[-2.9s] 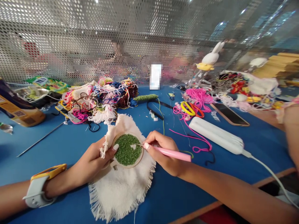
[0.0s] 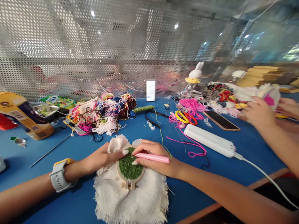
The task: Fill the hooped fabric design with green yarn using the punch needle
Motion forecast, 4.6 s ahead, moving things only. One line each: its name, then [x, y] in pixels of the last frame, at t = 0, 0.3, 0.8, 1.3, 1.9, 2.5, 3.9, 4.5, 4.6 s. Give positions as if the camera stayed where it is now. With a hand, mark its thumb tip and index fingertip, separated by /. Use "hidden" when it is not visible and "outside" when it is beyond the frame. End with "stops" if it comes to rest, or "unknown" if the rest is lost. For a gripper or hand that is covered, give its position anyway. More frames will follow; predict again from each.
wooden embroidery hoop with white fabric and green stitching: [130, 166] [129, 167] [129, 169] [129, 165] [130, 164] [131, 165] [131, 168] [131, 172] [131, 171]
pink punch needle: [151, 157] [149, 156] [149, 155] [147, 151] [147, 152] [153, 150] [162, 158] [152, 162] [152, 159]
left hand: [128, 151]/[131, 149] [127, 155]/[133, 148] [122, 155]/[118, 161] [124, 151]/[116, 160] [125, 149]/[129, 153] [124, 150]/[124, 160] [124, 154]/[135, 150] [123, 157]/[131, 159] [124, 157]/[131, 159]
right hand: [136, 162]/[134, 156] [136, 158]/[131, 155] [135, 158]/[131, 157] [134, 156]/[131, 153] [132, 156]/[131, 154] [136, 153]/[136, 156] [144, 157]/[143, 159] [136, 159]/[134, 159] [136, 159]/[134, 158]

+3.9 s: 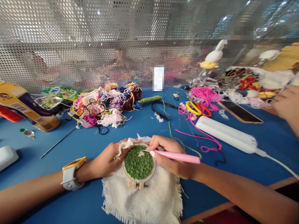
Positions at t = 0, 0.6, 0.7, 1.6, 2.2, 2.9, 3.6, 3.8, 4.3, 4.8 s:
wooden embroidery hoop with white fabric and green stitching: [139, 164] [139, 167] [139, 167] [139, 166] [139, 166] [140, 168] [138, 171] [139, 168] stops
pink punch needle: [174, 156] [163, 158] [162, 155] [176, 154] [174, 158] [178, 156] [158, 176] [178, 162] [180, 167] [163, 173]
left hand: [131, 148]/[143, 144] [130, 152]/[139, 154] [131, 152]/[139, 154] [130, 152]/[142, 147] [131, 152]/[141, 148] [130, 156]/[137, 157] [130, 159]/[139, 158] [130, 157]/[138, 157] [130, 155]/[140, 155] [130, 158]/[137, 160]
right hand: [154, 153]/[152, 155] [144, 154]/[143, 155] [144, 155]/[142, 154] [150, 152]/[156, 153] [150, 155]/[156, 158] [152, 153]/[161, 158] [140, 164]/[144, 168] [149, 156]/[155, 162] [152, 163]/[155, 165] [141, 164]/[140, 164]

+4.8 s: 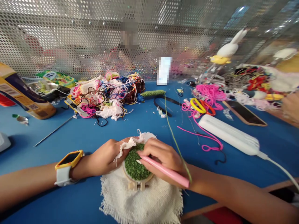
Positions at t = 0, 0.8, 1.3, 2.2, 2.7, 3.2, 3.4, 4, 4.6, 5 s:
wooden embroidery hoop with white fabric and green stitching: [137, 163] [138, 162] [139, 164] [137, 164] [138, 161] [138, 157] [138, 157] [137, 159] [133, 149] [136, 148]
pink punch needle: [164, 170] [180, 167] [177, 169] [166, 169] [172, 162] [175, 158] [180, 159] [161, 169] [156, 147] [155, 146]
left hand: [129, 153]/[137, 154] [130, 149]/[139, 151] [129, 154]/[137, 154] [129, 153]/[131, 161] [130, 146]/[134, 154] [128, 144]/[126, 153] [127, 144]/[124, 153] [127, 149]/[133, 154] [125, 137]/[128, 144] [128, 135]/[127, 145]
right hand: [141, 159]/[139, 160] [155, 161]/[158, 165] [146, 159]/[153, 166] [143, 165]/[139, 163] [148, 160]/[147, 159] [149, 155]/[145, 150] [153, 156]/[150, 155] [143, 158]/[138, 157] [136, 144]/[138, 145] [136, 147]/[136, 145]

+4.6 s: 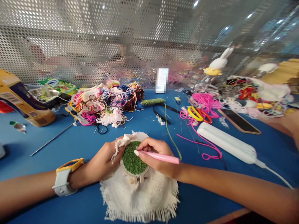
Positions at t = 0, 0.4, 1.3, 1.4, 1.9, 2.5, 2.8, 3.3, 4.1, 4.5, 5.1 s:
wooden embroidery hoop with white fabric and green stitching: [135, 159] [138, 157] [137, 161] [135, 162] [135, 163] [133, 163] [133, 162] [134, 167] stops
pink punch needle: [158, 156] [157, 155] [159, 159] [160, 157] [168, 162] [174, 164] [169, 167] [171, 165] [160, 170] [178, 164] [168, 174]
left hand: [127, 146]/[129, 153] [129, 144]/[128, 154] [132, 147]/[140, 147] [131, 146]/[138, 148] [131, 148]/[133, 152] [131, 148]/[133, 153] [131, 147]/[133, 153] [130, 151]/[130, 156] [129, 151]/[134, 157] [129, 153]/[140, 149] [128, 152]/[134, 156]
right hand: [138, 153]/[139, 154] [138, 156]/[138, 154] [142, 160]/[143, 157] [142, 163]/[144, 159] [147, 160]/[150, 161] [150, 159]/[155, 162] [148, 160]/[151, 165] [149, 161]/[155, 163] [140, 163]/[146, 166] [152, 156]/[160, 164] [145, 159]/[149, 168]

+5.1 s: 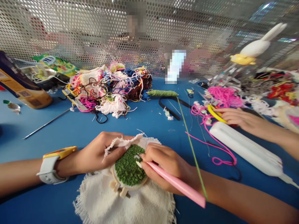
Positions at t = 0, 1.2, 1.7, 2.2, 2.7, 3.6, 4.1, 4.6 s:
pink punch needle: [173, 180] [182, 174] [193, 174] [171, 197] [190, 191] [167, 164] [181, 169] [167, 159]
left hand: [127, 147]/[133, 152] [128, 148]/[131, 154] [127, 149]/[129, 156] [125, 150]/[130, 155] [125, 150]/[136, 151] [124, 144]/[126, 150] [125, 146]/[126, 154] [127, 147]/[125, 157]
right hand: [146, 158]/[150, 170] [149, 159]/[154, 167] [156, 159]/[168, 169] [143, 161]/[147, 174] [155, 163]/[163, 177] [145, 156]/[145, 160] [152, 156]/[162, 168] [139, 160]/[137, 156]

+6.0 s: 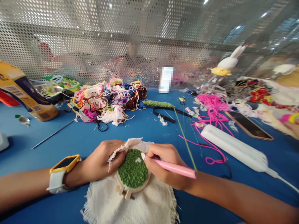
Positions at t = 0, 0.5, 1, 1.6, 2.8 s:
pink punch needle: [172, 167] [180, 170] [180, 170] [177, 165] [180, 167]
right hand: [146, 157]/[156, 166] [152, 158]/[164, 168] [151, 158]/[163, 168] [150, 155]/[162, 166] [151, 155]/[164, 168]

